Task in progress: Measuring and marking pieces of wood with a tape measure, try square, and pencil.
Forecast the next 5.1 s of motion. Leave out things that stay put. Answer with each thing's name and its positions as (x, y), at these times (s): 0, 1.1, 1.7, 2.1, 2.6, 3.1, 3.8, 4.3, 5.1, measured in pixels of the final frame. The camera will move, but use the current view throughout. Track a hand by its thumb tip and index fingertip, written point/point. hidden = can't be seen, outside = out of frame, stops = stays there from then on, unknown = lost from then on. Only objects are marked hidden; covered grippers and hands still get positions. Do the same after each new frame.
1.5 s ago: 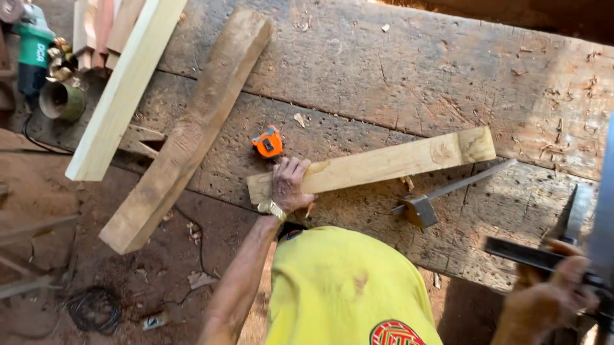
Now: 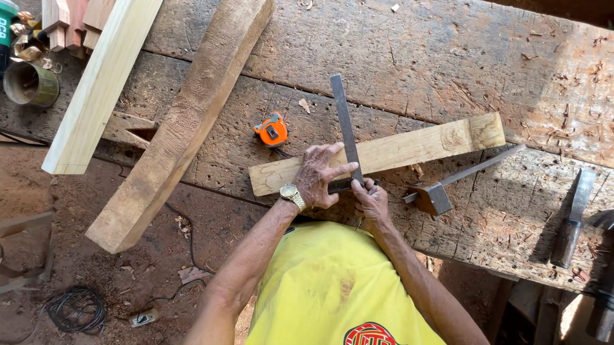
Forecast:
steel try square with black handle: (347, 139) (345, 141) (341, 142) (316, 155) (394, 133) (401, 129) (401, 126) stops
pencil: (360, 221) (379, 176) (395, 216) (350, 200) (429, 190) (429, 187) (429, 183) (433, 177) (442, 165)
wooden marking gauge: (437, 195) (437, 195) (437, 195) (437, 195) (483, 215) (515, 195) stops
left hand: (333, 194)/(357, 164) (335, 194)/(353, 171) (329, 189)/(349, 170) (319, 203)/(321, 192) (387, 187)/(401, 172) (396, 186)/(419, 156) (394, 183)/(418, 152) (394, 182)/(414, 153) (390, 184)/(409, 156)
right hand: (355, 180)/(355, 184) (374, 165)/(367, 153) (375, 211)/(372, 218) (339, 195)/(344, 189) (410, 182)/(412, 181) (414, 175)/(414, 175) (415, 172)/(414, 172) (424, 173)/(427, 177) (432, 151)/(425, 144)

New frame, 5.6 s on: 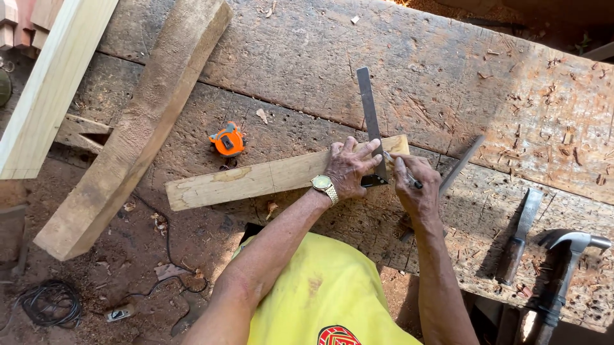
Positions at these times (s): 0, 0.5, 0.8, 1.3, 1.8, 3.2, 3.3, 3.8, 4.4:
steel try square with black handle: (371, 125) (369, 122) (350, 146) hidden hidden (411, 220) (411, 217) (397, 211) (404, 205)
pencil: (408, 176) (439, 197) hidden hidden hidden hidden hidden hidden hidden
pale cream wood plank: (55, 81) (55, 81) (55, 81) (65, 54) (94, 87) (303, 184) (300, 183) (280, 177) (287, 169)
left hand: (358, 185)/(377, 158) (354, 172)/(368, 157) (354, 206)/(354, 194) (67, 137)/(20, 135) (91, 143)/(66, 116) (227, 196)/(221, 163) (228, 198)/(222, 165) (248, 190)/(234, 163) (263, 194)/(252, 156)
right hand: (401, 161)/(393, 157) (431, 171)/(404, 184) (371, 185)/(374, 182) unknown

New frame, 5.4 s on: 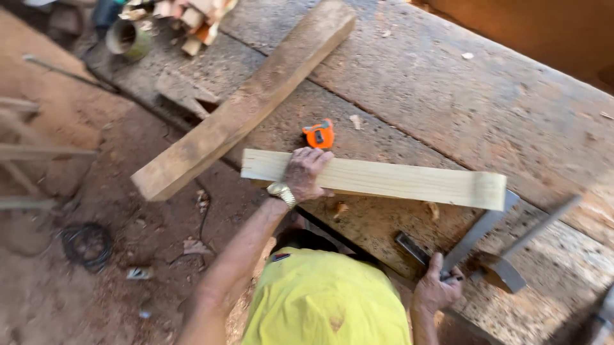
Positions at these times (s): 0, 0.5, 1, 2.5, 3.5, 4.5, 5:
steel try square with black handle: (468, 241) (477, 255) hidden (274, 150) (276, 150) (287, 144) (279, 146)
pencil: hidden hidden hidden (278, 223) (267, 215) (241, 183) (245, 216)
pale cream wood plank: (374, 179) (394, 185) stops
left hand: (339, 193)/(334, 155) (355, 197)/(349, 158) (321, 250)/(321, 215) (278, 193)/(283, 195) (276, 190)/(278, 194) (244, 162)/(254, 171) (241, 200)/(255, 213)
right hand: (441, 256)/(447, 268) (452, 265)/(453, 273) unknown

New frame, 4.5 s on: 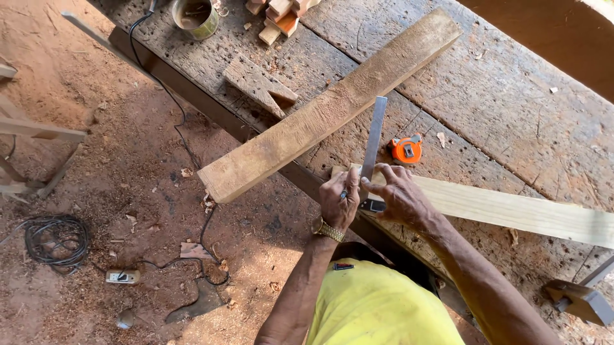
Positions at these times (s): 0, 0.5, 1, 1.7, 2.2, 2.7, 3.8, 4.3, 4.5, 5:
steel try square with black handle: (371, 153) (365, 155) (474, 134) (463, 132) stops
pencil: (344, 192) (333, 229) (344, 209) (364, 174) (482, 224) (432, 231) (501, 211) (478, 203) stops
orange tape measure: (407, 149) (407, 149) (402, 151) (389, 201) (375, 211) (384, 240) (332, 177) stops
left hand: (358, 168)/(359, 180) (334, 211)/(339, 227) (401, 166)/(396, 140) (414, 223)/(410, 191) (393, 231)/(392, 212) (418, 260)/(406, 237) (339, 178)/(341, 180) stops
right hand: (380, 217)/(366, 189) (373, 215)/(358, 185) (444, 179)/(447, 172) (407, 205)/(416, 178) (512, 198)/(508, 192) (401, 246)/(408, 218) (491, 216)/(490, 215) (469, 208)/(472, 211) (469, 208)/(472, 209) (469, 207)/(470, 205)

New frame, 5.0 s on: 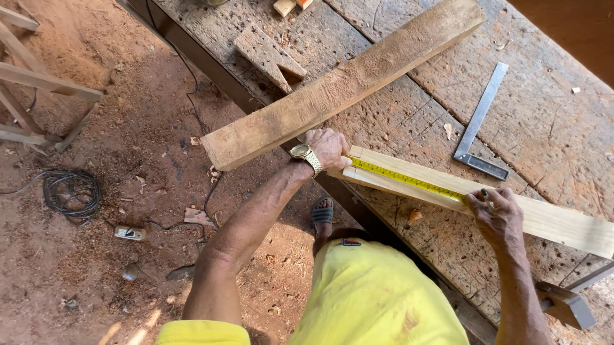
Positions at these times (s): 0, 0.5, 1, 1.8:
pencil: (485, 196) (530, 238) (503, 233) (513, 228)
right hand: (471, 199)/(473, 198) (576, 235)/(532, 223) (500, 220)/(497, 214) (505, 217)/(501, 212)

